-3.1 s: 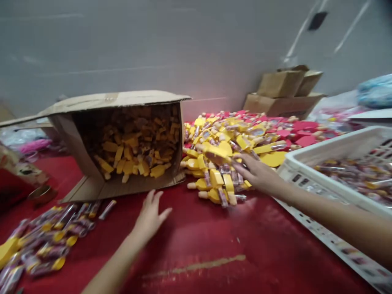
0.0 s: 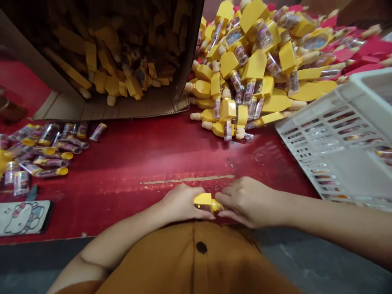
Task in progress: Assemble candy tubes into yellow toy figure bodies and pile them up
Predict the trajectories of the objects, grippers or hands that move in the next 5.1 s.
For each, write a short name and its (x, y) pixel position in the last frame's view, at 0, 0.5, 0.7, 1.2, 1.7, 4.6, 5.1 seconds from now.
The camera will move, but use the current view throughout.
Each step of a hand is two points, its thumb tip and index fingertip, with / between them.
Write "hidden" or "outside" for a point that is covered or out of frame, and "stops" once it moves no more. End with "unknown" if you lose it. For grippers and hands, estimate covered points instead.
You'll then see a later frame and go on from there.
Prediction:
yellow popsicle-shaped toy body: (203, 200) (206, 204) (206, 203) (196, 184) outside hidden hidden
clear candy tube with yellow cap: (217, 206) (227, 204) (220, 205) (214, 183) (288, 22) hidden hidden
yellow popsicle-shaped toy body: hidden hidden hidden hidden hidden (127, 112) (152, 141)
left hand: (215, 217)/(204, 202) (217, 217)/(206, 205) (214, 219)/(203, 201) (193, 182)/(196, 174) (184, 160)/(175, 143) (109, 118)/(109, 119) (175, 236)/(178, 216)
right hand: (221, 209)/(225, 205) (217, 214)/(228, 218) (216, 213)/(223, 215) (208, 189)/(211, 187) (270, 42)/(264, 41) unknown

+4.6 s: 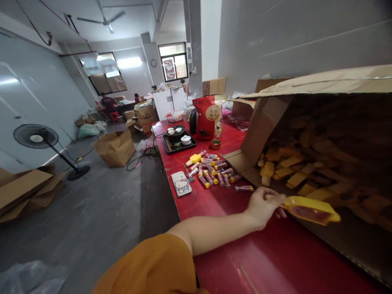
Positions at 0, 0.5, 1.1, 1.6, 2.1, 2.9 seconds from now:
yellow popsicle-shaped toy body: (308, 211) (324, 267) outside outside outside outside
left hand: (284, 198)/(279, 196) outside outside outside outside outside

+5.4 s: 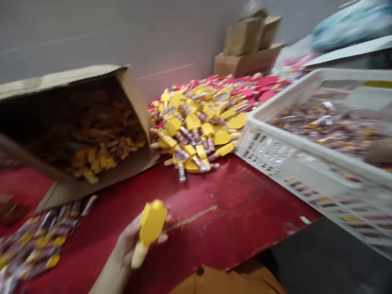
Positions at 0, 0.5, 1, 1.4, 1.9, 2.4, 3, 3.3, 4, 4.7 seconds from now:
yellow popsicle-shaped toy body: (151, 225) (163, 229) (171, 237) (181, 242) (180, 250) (179, 238) (173, 227) (169, 219) (161, 209) (173, 218)
clear candy tube with yellow cap: hidden (205, 193) (186, 231) (190, 237) (196, 241) (193, 233) (185, 226) (183, 216) (181, 209) (185, 214)
left hand: (141, 224)/(160, 204) (167, 233)/(171, 220) (180, 249)/(176, 238) (180, 243)/(178, 235) (179, 248)/(179, 241) (182, 246)/(180, 236) (170, 225)/(169, 222) (168, 215)/(167, 212) (157, 209)/(162, 203) (169, 217)/(166, 212)

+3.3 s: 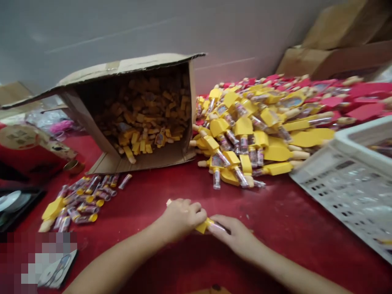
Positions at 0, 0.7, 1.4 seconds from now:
yellow popsicle-shaped toy body: (202, 225) (196, 212) (208, 227)
left hand: (200, 220)/(199, 216) (192, 210)/(197, 206) (204, 224)/(201, 217)
right hand: (209, 228)/(206, 230) (216, 227)/(210, 212) (216, 233)/(217, 227)

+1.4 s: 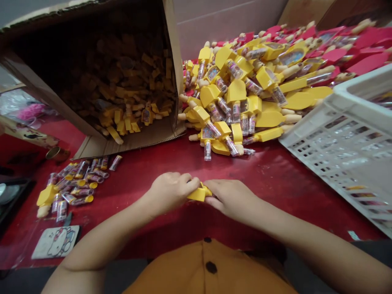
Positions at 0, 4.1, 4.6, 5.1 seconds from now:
yellow popsicle-shaped toy body: hidden (189, 157) (191, 179) (196, 201)
left hand: (193, 191)/(190, 186) (196, 161)/(188, 145) (178, 166)/(200, 176) (197, 196)/(204, 188)
right hand: (205, 198)/(207, 193) outside unknown

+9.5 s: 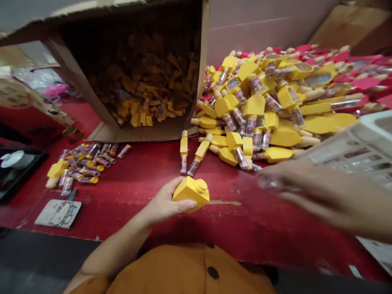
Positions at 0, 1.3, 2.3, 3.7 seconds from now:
yellow popsicle-shaped toy body: (191, 194) (193, 213) (196, 218) (201, 210)
clear candy tube with yellow cap: (271, 182) (217, 213) (207, 216) (215, 213)
left hand: (196, 203)/(195, 187) (203, 225)/(196, 212) (199, 222)/(191, 213) (205, 220)/(200, 202)
right hand: (258, 195)/(249, 194) (215, 219)/(208, 208) (202, 212)/(211, 222) (209, 217)/(209, 219)

